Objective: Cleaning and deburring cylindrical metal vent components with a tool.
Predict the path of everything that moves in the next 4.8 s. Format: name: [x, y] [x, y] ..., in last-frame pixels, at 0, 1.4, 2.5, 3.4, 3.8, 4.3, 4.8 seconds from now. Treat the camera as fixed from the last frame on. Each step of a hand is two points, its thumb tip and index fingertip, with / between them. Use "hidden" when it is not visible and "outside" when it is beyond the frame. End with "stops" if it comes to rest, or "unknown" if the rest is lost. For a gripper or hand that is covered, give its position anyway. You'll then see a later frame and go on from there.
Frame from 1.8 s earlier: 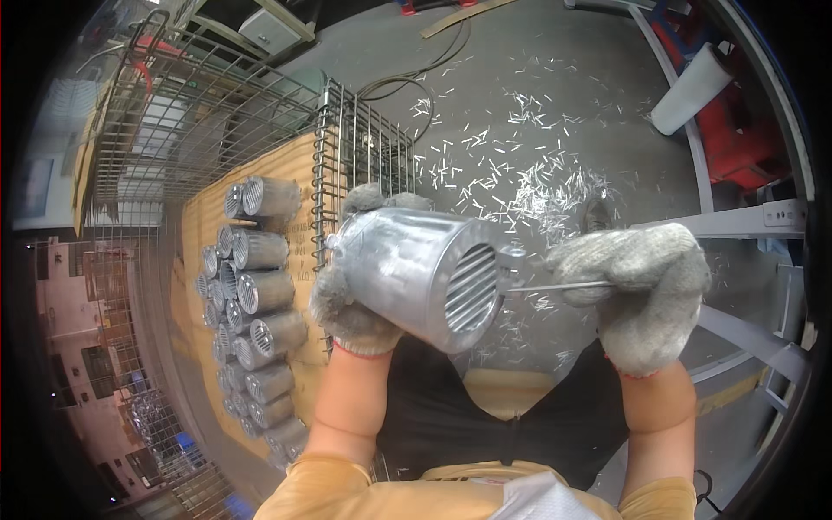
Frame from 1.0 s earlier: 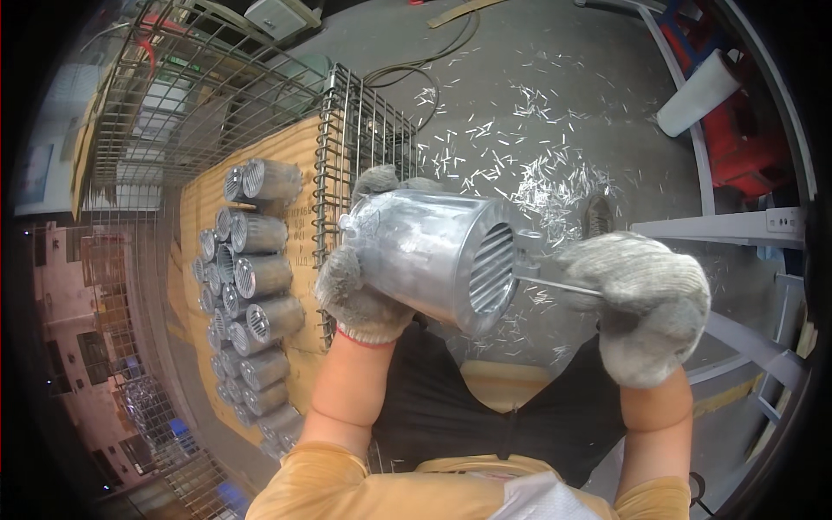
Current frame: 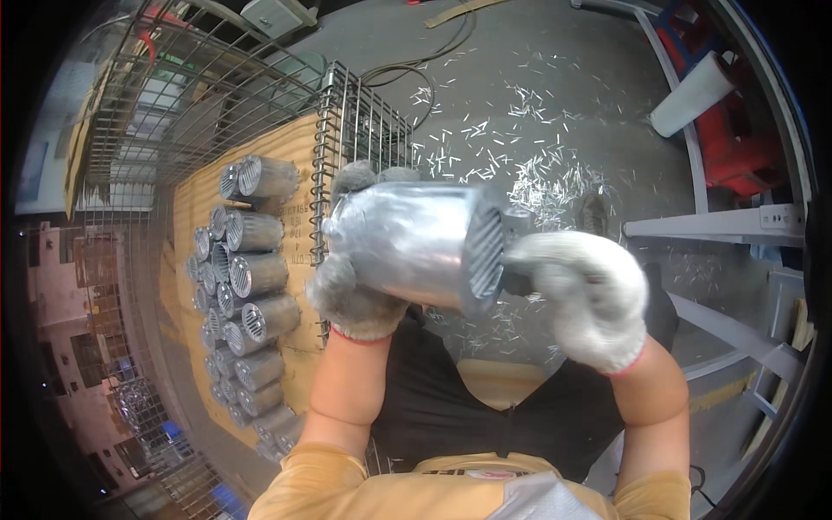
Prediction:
slotted metal vent cylinder: [421, 247] [543, 225] [477, 218] [543, 261] [536, 268] [520, 259] [505, 245]
thin red-handled deburring file: [520, 264] hidden [588, 205] [593, 260] [563, 271] [572, 270] [582, 268]
left hand: [338, 261]/[359, 169] [436, 183]/[494, 170] [293, 227]/[398, 179] [331, 262]/[431, 192] [355, 295]/[417, 194] [327, 269]/[428, 189] [289, 263]/[404, 179]
right hand: [556, 260]/[526, 252] [504, 277]/[568, 134] [663, 219]/[611, 182] [660, 257]/[614, 245] [554, 315]/[565, 259] [587, 282]/[572, 271] [635, 255]/[605, 260]

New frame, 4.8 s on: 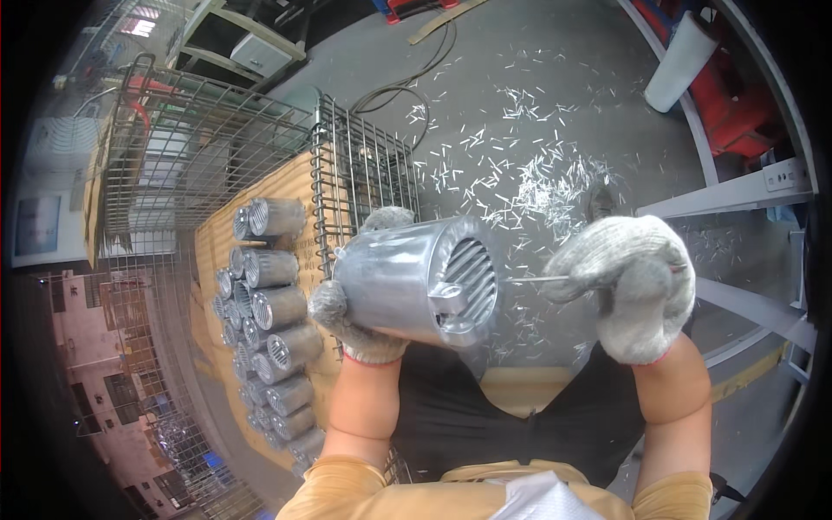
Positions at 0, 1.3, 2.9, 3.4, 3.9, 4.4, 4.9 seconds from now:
slotted metal vent cylinder: hidden hidden [339, 442] [319, 443] [348, 342] [563, 206] [437, 250]
thin red-handled deburring file: [559, 278] [497, 200] hidden hidden hidden hidden [595, 171]
left hand: [289, 299]/[390, 208] [353, 261]/[418, 202] [349, 435]/[315, 430] [342, 440]/[317, 426] [374, 367]/[325, 316] [364, 256]/[423, 169] [353, 275]/[403, 198]
right hand: [616, 257]/[584, 266] [456, 283]/[485, 174] outside [378, 322]/[361, 265] [384, 360]/[345, 291] [533, 283]/[604, 125] [581, 207]/[566, 125]

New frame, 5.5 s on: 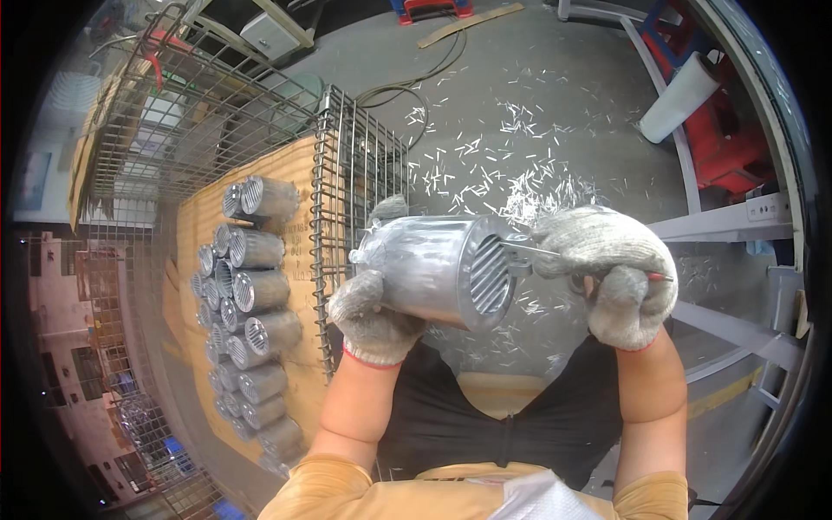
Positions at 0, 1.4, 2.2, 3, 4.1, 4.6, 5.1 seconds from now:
slotted metal vent cylinder: [435, 270] [439, 270] [446, 267] [445, 267] [442, 270] [439, 267] [395, 218]
thin red-handled deburring file: [553, 255] [585, 221] [558, 234] [535, 264] [568, 277] [543, 284] [582, 227]
left hand: [360, 281]/[398, 205] [364, 271]/[409, 204] [372, 278]/[408, 198] [380, 274]/[407, 202] [366, 271]/[409, 199] [360, 275]/[404, 200] [330, 258]/[365, 195]
right hand: [606, 276]/[558, 255] [635, 205]/[598, 204] [594, 214]/[560, 221] [564, 262]/[550, 248] [597, 255]/[570, 250] [574, 282]/[550, 276] [565, 257]/[566, 182]

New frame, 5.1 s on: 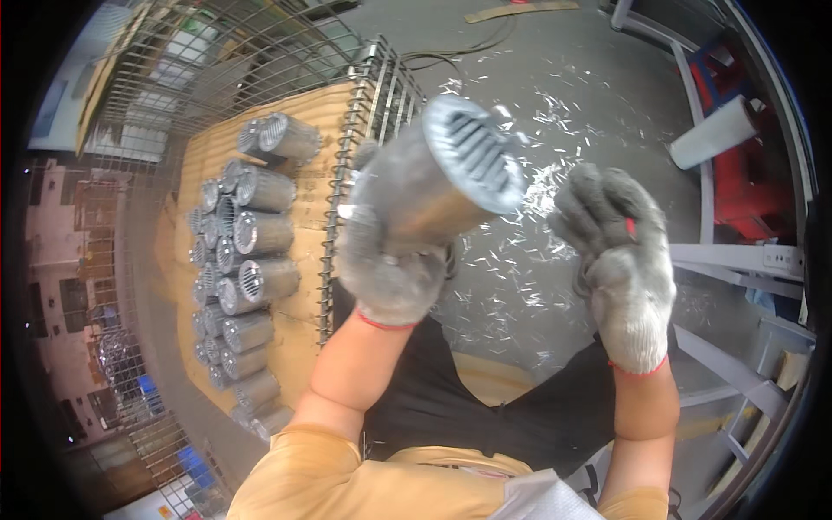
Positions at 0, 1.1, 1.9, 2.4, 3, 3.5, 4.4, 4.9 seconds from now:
slotted metal vent cylinder: [439, 175] [480, 273] [480, 271] [469, 273] [465, 256] [461, 252] [461, 254] [453, 255]
thin red-handled deburring file: [628, 226] [657, 196] [586, 269] [577, 286] [583, 274] [584, 281] [585, 293] [612, 300]
left hand: [363, 204]/[407, 146] [398, 242]/[454, 188] [397, 255]/[445, 190] [383, 258]/[432, 191] [375, 238]/[418, 174] [372, 236]/[420, 174] [368, 244]/[417, 172] [352, 238]/[410, 169]
right hand: [610, 252]/[617, 180] [681, 211]/[643, 179] [613, 299]/[594, 267] [589, 330]/[587, 293] [628, 276]/[604, 262] [704, 234]/[648, 235] [597, 318]/[580, 299] [686, 304]/[628, 305]

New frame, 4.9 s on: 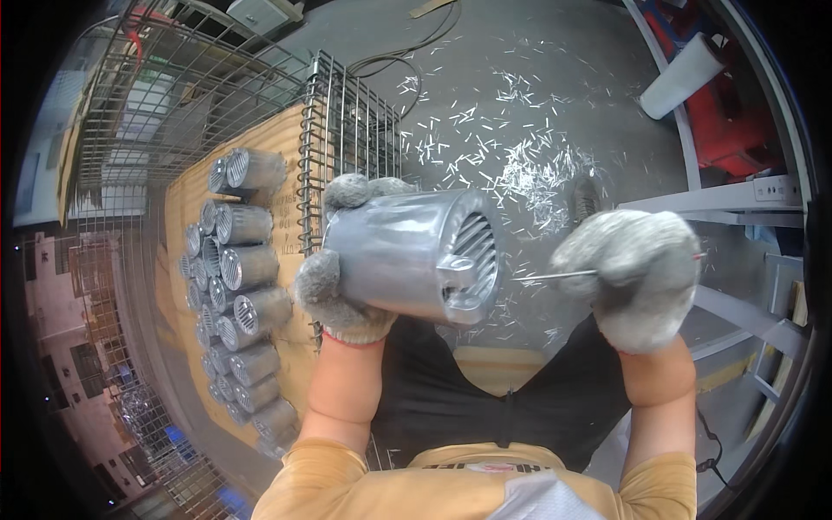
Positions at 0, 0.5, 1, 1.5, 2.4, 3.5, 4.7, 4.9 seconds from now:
slotted metal vent cylinder: [413, 256] [414, 242] [400, 241] [414, 248] [412, 221] [545, 143] hidden hidden
thin red-handled deburring file: [585, 273] [537, 242] [560, 257] [560, 221] [583, 199] hidden hidden hidden
left hand: [308, 261]/[357, 179] [320, 261]/[359, 176] [306, 265]/[343, 178] [327, 275]/[350, 187] [344, 210]/[377, 160] [491, 199]/[458, 141] [429, 242]/[427, 202] [256, 329]/[227, 309]
right hand: [671, 262]/[605, 275] [574, 200]/[540, 231] [651, 245]/[580, 258] [544, 203]/[520, 224] [553, 181]/[519, 206] [584, 142]/[588, 70] unknown

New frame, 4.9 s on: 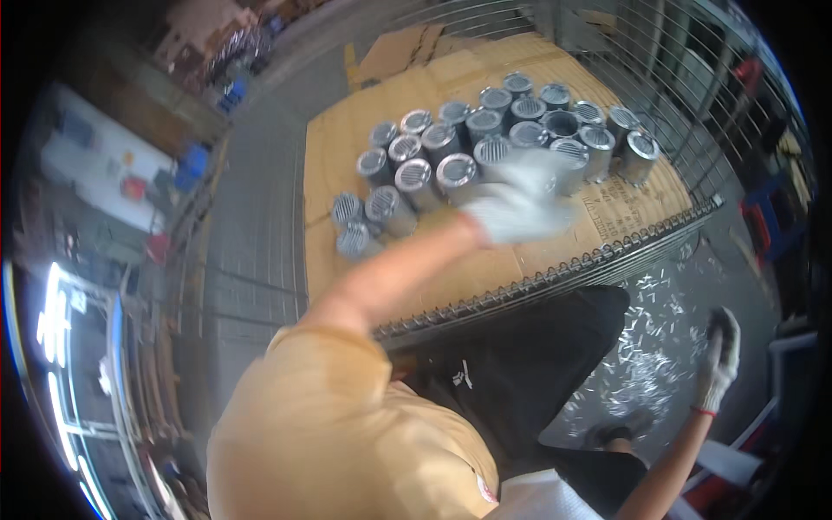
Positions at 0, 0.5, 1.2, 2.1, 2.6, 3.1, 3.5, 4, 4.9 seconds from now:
slotted metal vent cylinder: [358, 242] [362, 254] [693, 376] [755, 380] [729, 368] [725, 380] [735, 364] [734, 367] [722, 352]
thin red-handled deburring file: hidden hidden hidden [749, 421] [723, 427] [721, 414] [725, 423] [720, 404] [712, 407]
left hand: [569, 211]/[569, 173] [372, 257]/[335, 219] [634, 365]/[690, 329] [725, 306]/[730, 309] [700, 304]/[714, 309] [704, 327]/[711, 318] [700, 312]/[714, 302] [706, 306]/[711, 298] [694, 304]/[709, 301]
right hand: [724, 328]/[727, 307] [682, 319]/[676, 308] [612, 356]/[675, 302] [709, 409]/[766, 413] [722, 466]/[729, 438] [735, 441]/[728, 417] [733, 463]/[727, 430] [725, 427]/[724, 410] [731, 435]/[719, 418]

